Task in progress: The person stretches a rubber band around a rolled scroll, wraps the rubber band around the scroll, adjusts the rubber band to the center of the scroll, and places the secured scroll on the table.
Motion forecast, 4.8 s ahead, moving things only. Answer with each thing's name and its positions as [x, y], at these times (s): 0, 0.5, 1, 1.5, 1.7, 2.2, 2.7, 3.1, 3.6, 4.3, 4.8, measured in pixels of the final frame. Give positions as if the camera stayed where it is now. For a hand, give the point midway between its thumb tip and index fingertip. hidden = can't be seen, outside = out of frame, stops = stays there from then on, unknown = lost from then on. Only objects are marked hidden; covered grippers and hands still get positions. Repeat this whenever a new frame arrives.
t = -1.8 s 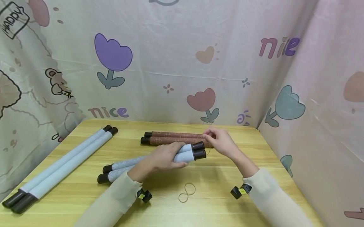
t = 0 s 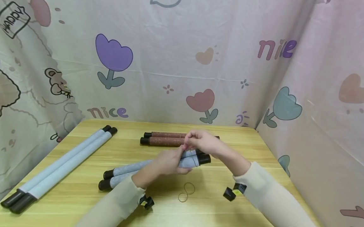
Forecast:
short light blue rolled scroll: [157, 168] [152, 161] [154, 169] [150, 164] [151, 164] [153, 169] [151, 165] [150, 161] [155, 161] [159, 163] [162, 164]
tan rubber band: [192, 156] [184, 164] [186, 164] [191, 157] [190, 162] [187, 159] [183, 156] [182, 149] [186, 152] [190, 157] [189, 163]
left hand: [186, 161] [180, 151] [185, 167] [183, 155] [183, 155] [185, 161] [183, 154] [181, 147] [185, 151] [189, 159] [190, 162]
right hand: [182, 144] [180, 178] [174, 155] [188, 178] [188, 185] [177, 179] [176, 182] [203, 151] [194, 150] [200, 155] [194, 151]

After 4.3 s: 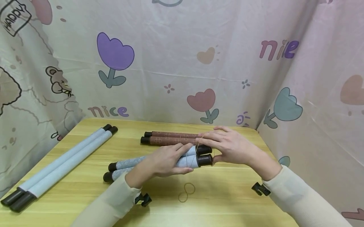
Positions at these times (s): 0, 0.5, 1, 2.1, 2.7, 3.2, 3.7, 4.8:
tan rubber band: [191, 158] [190, 163] [188, 163] [187, 157] [186, 157] [188, 161] [189, 164] [190, 165]
right hand: [201, 155] [195, 151] [193, 151] [204, 143] [201, 144] [196, 150] [193, 155] [200, 156]

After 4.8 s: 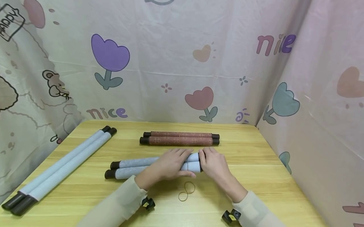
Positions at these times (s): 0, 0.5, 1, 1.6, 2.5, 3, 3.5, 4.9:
short light blue rolled scroll: [159, 166] [162, 164] [162, 164] [164, 163] [166, 161] stops
tan rubber band: [188, 164] [188, 161] [188, 162] [186, 161] [184, 159] [182, 160] [182, 160] [179, 160]
left hand: [191, 164] [186, 162] [188, 161] [184, 161] [182, 161] stops
right hand: [199, 154] [200, 152] [200, 151] [202, 150] [203, 149] stops

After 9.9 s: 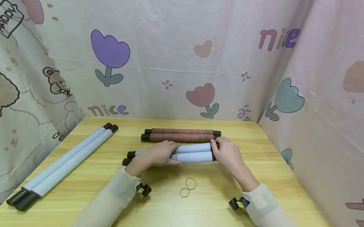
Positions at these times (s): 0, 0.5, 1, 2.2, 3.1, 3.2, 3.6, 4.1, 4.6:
short light blue rolled scroll: [173, 154] [176, 153] [176, 153] [179, 153] [182, 152] [182, 152] [182, 147] stops
tan rubber band: [177, 154] [176, 153] [176, 152] [178, 153] [182, 152] [182, 152] [183, 147] [185, 147] [182, 146]
left hand: [178, 156] [176, 154] [175, 155] [149, 157] [151, 156] [151, 155] [151, 149] [155, 147] [152, 146]
right hand: [211, 143] [213, 142] [212, 142] [212, 140] [212, 153] [212, 153] [212, 149] [211, 151] [207, 149]

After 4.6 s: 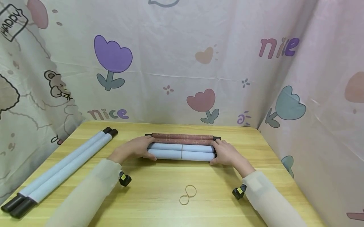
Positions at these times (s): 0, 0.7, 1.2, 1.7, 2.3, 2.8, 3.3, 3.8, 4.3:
tan rubber band: [188, 195] [188, 195] [188, 195] [188, 195] [188, 195] [188, 195] [188, 195] [186, 198] [184, 187]
left hand: [152, 151] [148, 151] [148, 152] [148, 152] [158, 159] [173, 172] [179, 189] [179, 202] [181, 194]
right hand: [207, 155] [210, 153] [211, 153] [209, 154] [199, 159] [187, 180] [182, 198] [186, 201] [182, 191]

